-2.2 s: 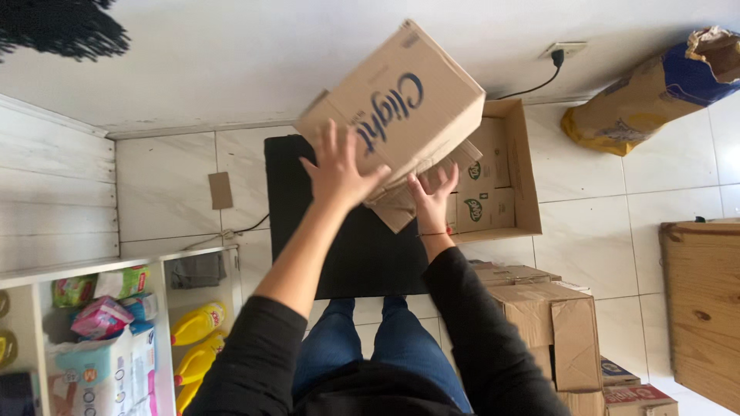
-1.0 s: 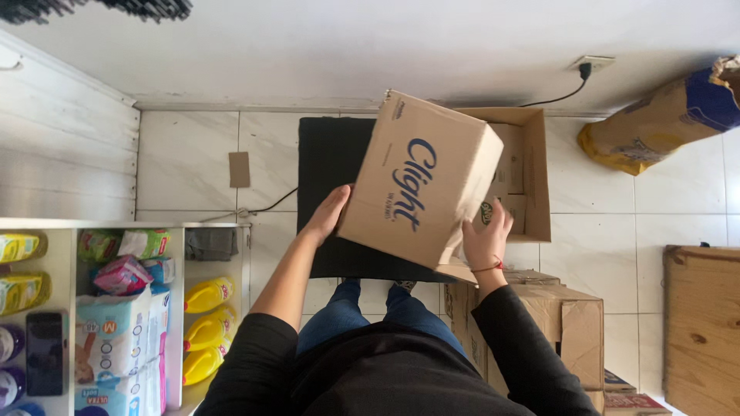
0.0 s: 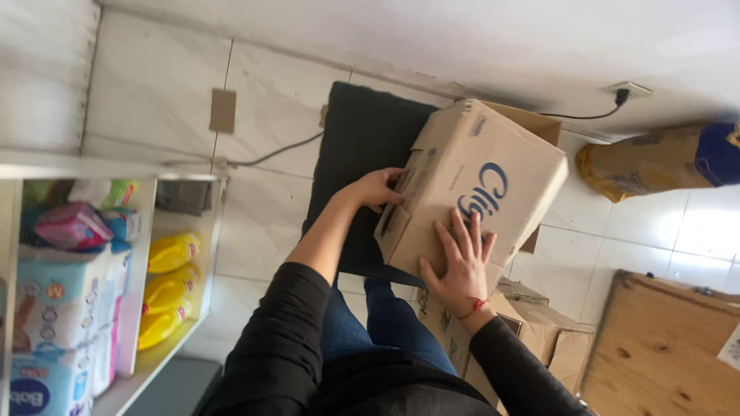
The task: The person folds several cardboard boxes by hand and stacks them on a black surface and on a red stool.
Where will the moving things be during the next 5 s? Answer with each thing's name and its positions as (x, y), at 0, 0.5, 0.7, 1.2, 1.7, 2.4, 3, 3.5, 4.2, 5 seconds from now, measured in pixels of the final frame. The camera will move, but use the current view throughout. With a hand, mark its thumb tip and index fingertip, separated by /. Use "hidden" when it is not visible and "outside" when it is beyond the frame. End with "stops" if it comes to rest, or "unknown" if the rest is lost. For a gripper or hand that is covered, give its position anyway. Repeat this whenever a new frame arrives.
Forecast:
Clight cardboard box: (468, 194) (441, 175) (445, 168) (515, 227) (587, 243) (457, 202) (415, 196) (510, 250) (237, 383) (224, 375)
left hand: (405, 203)/(404, 174) (382, 190)/(379, 187) (365, 184)/(358, 146) (417, 178)/(408, 164) (442, 152)/(422, 142) (423, 209)/(402, 175) (366, 222)/(344, 191) (453, 276)/(490, 213) outside/(225, 410) outside
right hand: (422, 262)/(435, 223) (442, 237)/(466, 194) (467, 233)/(501, 170) (462, 227)/(452, 213) (527, 245)/(529, 239) (393, 312)/(397, 236) (395, 316)/(396, 243) (541, 266)/(554, 274) (361, 254)/(349, 222) (366, 279)/(365, 268)

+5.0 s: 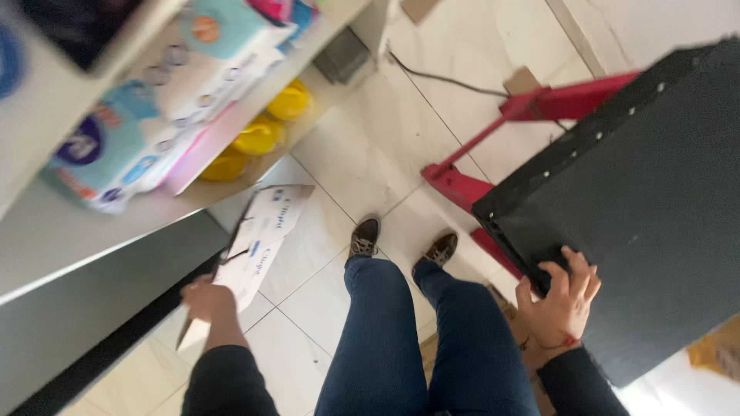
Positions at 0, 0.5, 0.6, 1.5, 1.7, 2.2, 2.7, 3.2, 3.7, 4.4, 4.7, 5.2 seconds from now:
Clight cardboard box: (254, 248) (360, 266) stops
plain brown taped cardboard box: outside outside outside outside outside outside (684, 313) outside outside outside outside outside
left hand: (216, 290)/(207, 274) (412, 257)/(430, 232) (499, 293)/(549, 278) outside outside outside (682, 318)/outside outside outside/(734, 145) outside outside outside
right hand: (531, 278)/(543, 266) (532, 339)/(546, 316) (558, 382)/(575, 363) outside outside outside (651, 364)/(695, 331) (732, 401)/outside outside outside outside outside

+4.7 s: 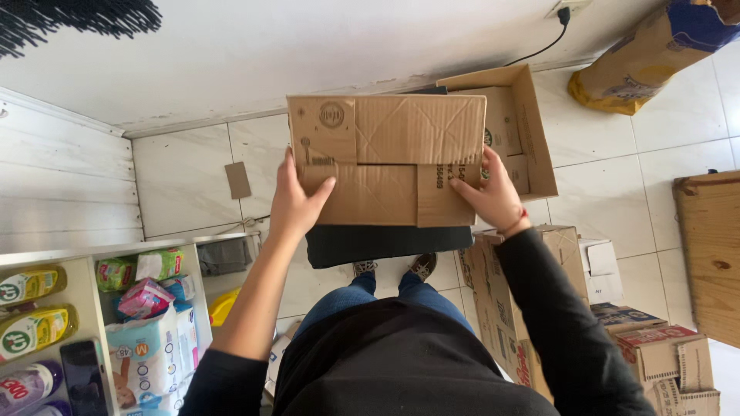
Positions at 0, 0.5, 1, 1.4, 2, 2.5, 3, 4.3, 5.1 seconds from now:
plain brown taped cardboard box: (387, 159) (388, 152) (388, 159) (394, 145) (384, 131) (410, 131) (481, 130) (495, 141) (495, 141)
left hand: (334, 179)/(292, 146) (366, 219)/(371, 148) (375, 208)/(364, 192) (358, 213)/(351, 211) (324, 188)/(297, 163) (354, 139)/(340, 140) (481, 161)/(488, 145) (565, 224)/(545, 225) (528, 295)/(521, 299)
right hand: (451, 185)/(484, 144) (437, 167)/(434, 105) (463, 106)/(444, 98) (487, 85)/(473, 69) (464, 173)/(460, 163) (352, 180)/(372, 135) (517, 179)/(530, 162) (546, 203)/(538, 208) (593, 310)/(592, 309)

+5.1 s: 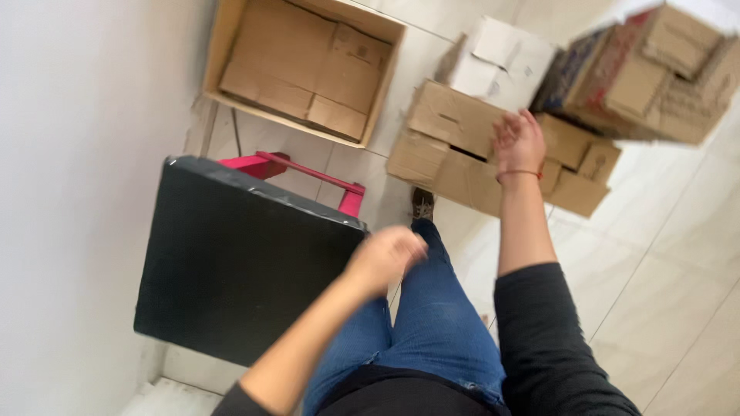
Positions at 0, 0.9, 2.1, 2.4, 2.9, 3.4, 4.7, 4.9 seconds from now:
SHOT cardboard box: (453, 150) (483, 145) (246, 349) (257, 319) (223, 369) (235, 344) (137, 413) (158, 396)
left hand: (422, 247)/(425, 251) (441, 127)/(400, 114) (254, 389)/(201, 407) (253, 328)/(219, 318) (150, 385)/(143, 363) outside/(199, 411) outside outside
right hand: (519, 116)/(521, 110) (543, 166)/(550, 165) (314, 334)/(254, 319) (321, 327)/(258, 317) (302, 362)/(281, 355) (275, 216)/(254, 213) (231, 357)/(168, 372) (222, 329)/(155, 335)

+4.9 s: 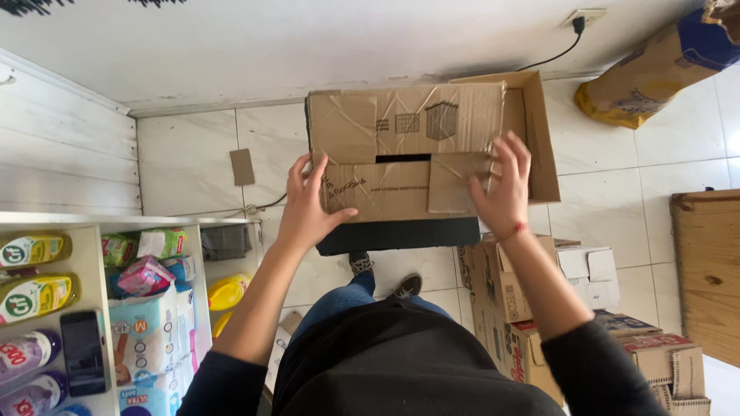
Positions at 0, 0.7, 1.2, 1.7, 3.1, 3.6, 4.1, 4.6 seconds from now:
SHOT cardboard box: (407, 153) (406, 132) (423, 133) (426, 131) (414, 132) (416, 134) (413, 131) (464, 148)
left hand: (352, 211)/(324, 155) (349, 198)/(339, 183) (350, 207)/(293, 145) (352, 208)/(329, 149) (313, 209)/(302, 139) (342, 212)/(361, 179) (344, 216)/(311, 138) (366, 203)/(363, 184)
right hand: (474, 177)/(490, 139) (489, 78)/(462, 60) (533, 132)/(541, 115) (475, 181)/(491, 160) (492, 231)/(499, 183) (462, 166)/(447, 175) (501, 216)/(523, 171) (415, 211)/(466, 169)

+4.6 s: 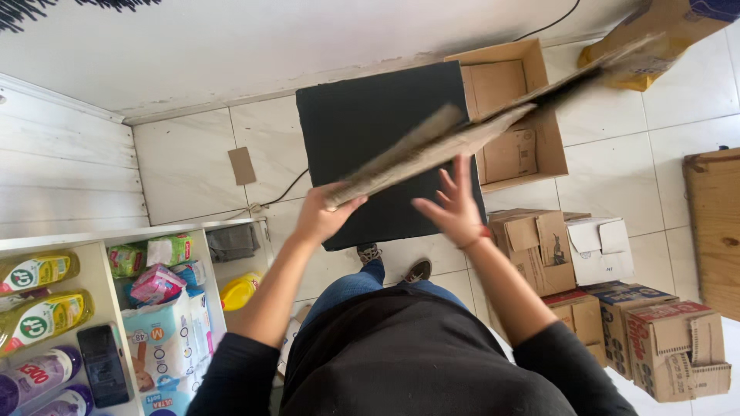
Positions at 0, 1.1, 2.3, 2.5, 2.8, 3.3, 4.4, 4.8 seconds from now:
SHOT cardboard box: (462, 133) (537, 129) (490, 108) stops
Dragon Ball Z cardboard box: (534, 252) (534, 252) (525, 259) (523, 259) (547, 260) (605, 147) (408, 119) (404, 121)
left hand: (365, 199)/(360, 180) (474, 205)/(452, 160) (416, 197)/(401, 136) (418, 197)/(404, 136) (435, 202)/(414, 141) (561, 132)/(587, 64) (371, 40)/(344, 59) (296, 86)/(322, 116)
right hand: (417, 202)/(466, 155) (579, 195)/(584, 200) (513, 271)/(521, 260) (510, 274)/(510, 268) (528, 267)/(531, 267) (578, 190)/(601, 181) (424, 181)/(429, 169) (514, 70)/(491, 98)

